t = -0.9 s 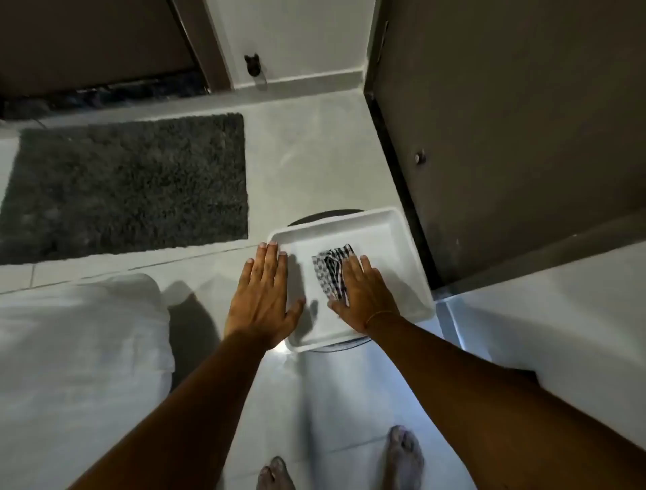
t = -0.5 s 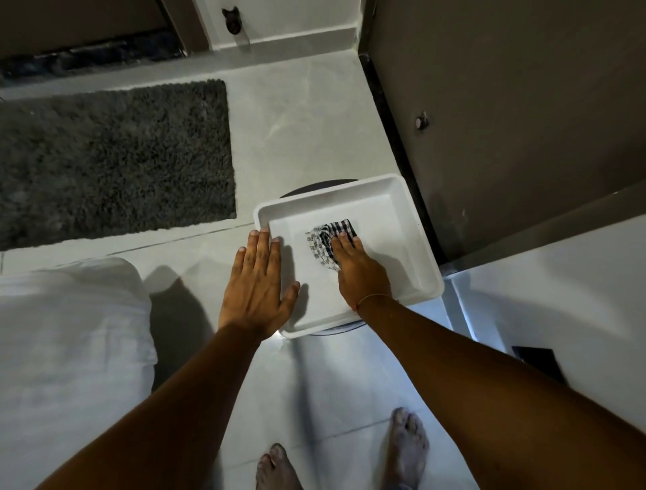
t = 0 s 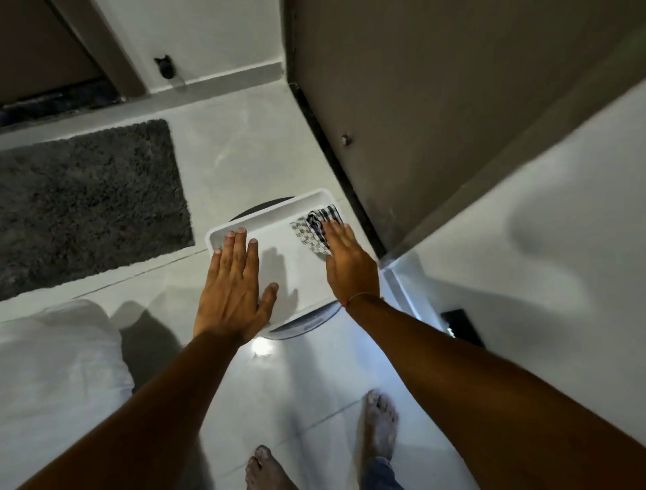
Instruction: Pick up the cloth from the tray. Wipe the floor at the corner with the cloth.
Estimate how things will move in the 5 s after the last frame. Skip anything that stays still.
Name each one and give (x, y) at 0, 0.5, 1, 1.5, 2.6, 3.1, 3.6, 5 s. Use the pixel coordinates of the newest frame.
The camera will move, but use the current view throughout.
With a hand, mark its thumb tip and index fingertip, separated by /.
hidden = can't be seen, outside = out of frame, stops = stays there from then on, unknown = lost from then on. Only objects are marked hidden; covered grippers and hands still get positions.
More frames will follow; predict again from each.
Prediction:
blue and white checked cloth: (317, 229) (421, 379) (419, 362) (424, 368) (402, 326) (411, 344) (401, 326) (415, 356)
left hand: (274, 280)/(248, 238) (382, 380)/(368, 342) (375, 364)/(370, 335) (380, 364)/(368, 330) (373, 351)/(361, 320) (373, 352)/(359, 321) (371, 351)/(357, 319) (375, 371)/(362, 336)
right hand: (336, 249)/(328, 221) (427, 411)/(429, 383) (419, 378)/(426, 359) (408, 387)/(419, 366) (394, 344)/(399, 326) (408, 372)/(410, 348) (403, 352)/(400, 329) (418, 376)/(413, 355)

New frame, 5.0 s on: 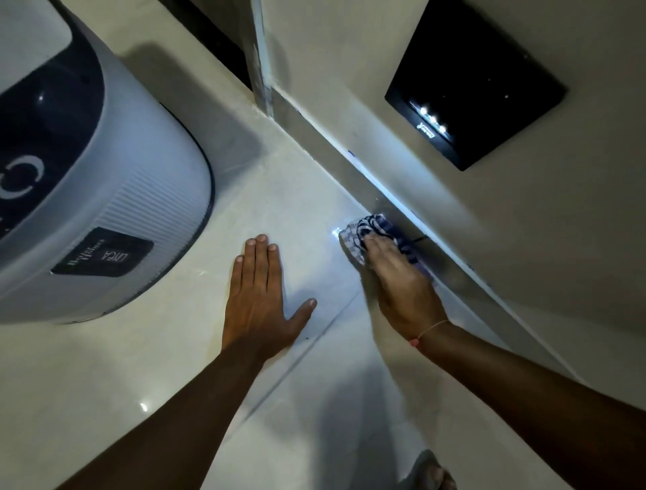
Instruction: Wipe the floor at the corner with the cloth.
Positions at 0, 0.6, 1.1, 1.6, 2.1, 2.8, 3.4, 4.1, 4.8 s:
blue and white checked cloth: (373, 240) (384, 255) (356, 232) (292, 169) (247, 125) (356, 228) (353, 226) (330, 205) (399, 204)
left hand: (313, 296)/(271, 244) (315, 292)/(271, 236) (309, 285)/(260, 228) (299, 273)/(248, 222) (293, 265)/(242, 217) (328, 299)/(278, 243) (335, 310)/(284, 252) (329, 304)/(277, 249) (324, 378)/(231, 257)
right hand: (389, 274)/(371, 241) (390, 291)/(387, 249) (367, 258)/(365, 218) (307, 200)/(305, 163) (272, 162)/(259, 119) (371, 260)/(367, 222) (369, 263)/(367, 225) (354, 241)/(346, 199) (447, 248)/(440, 206)

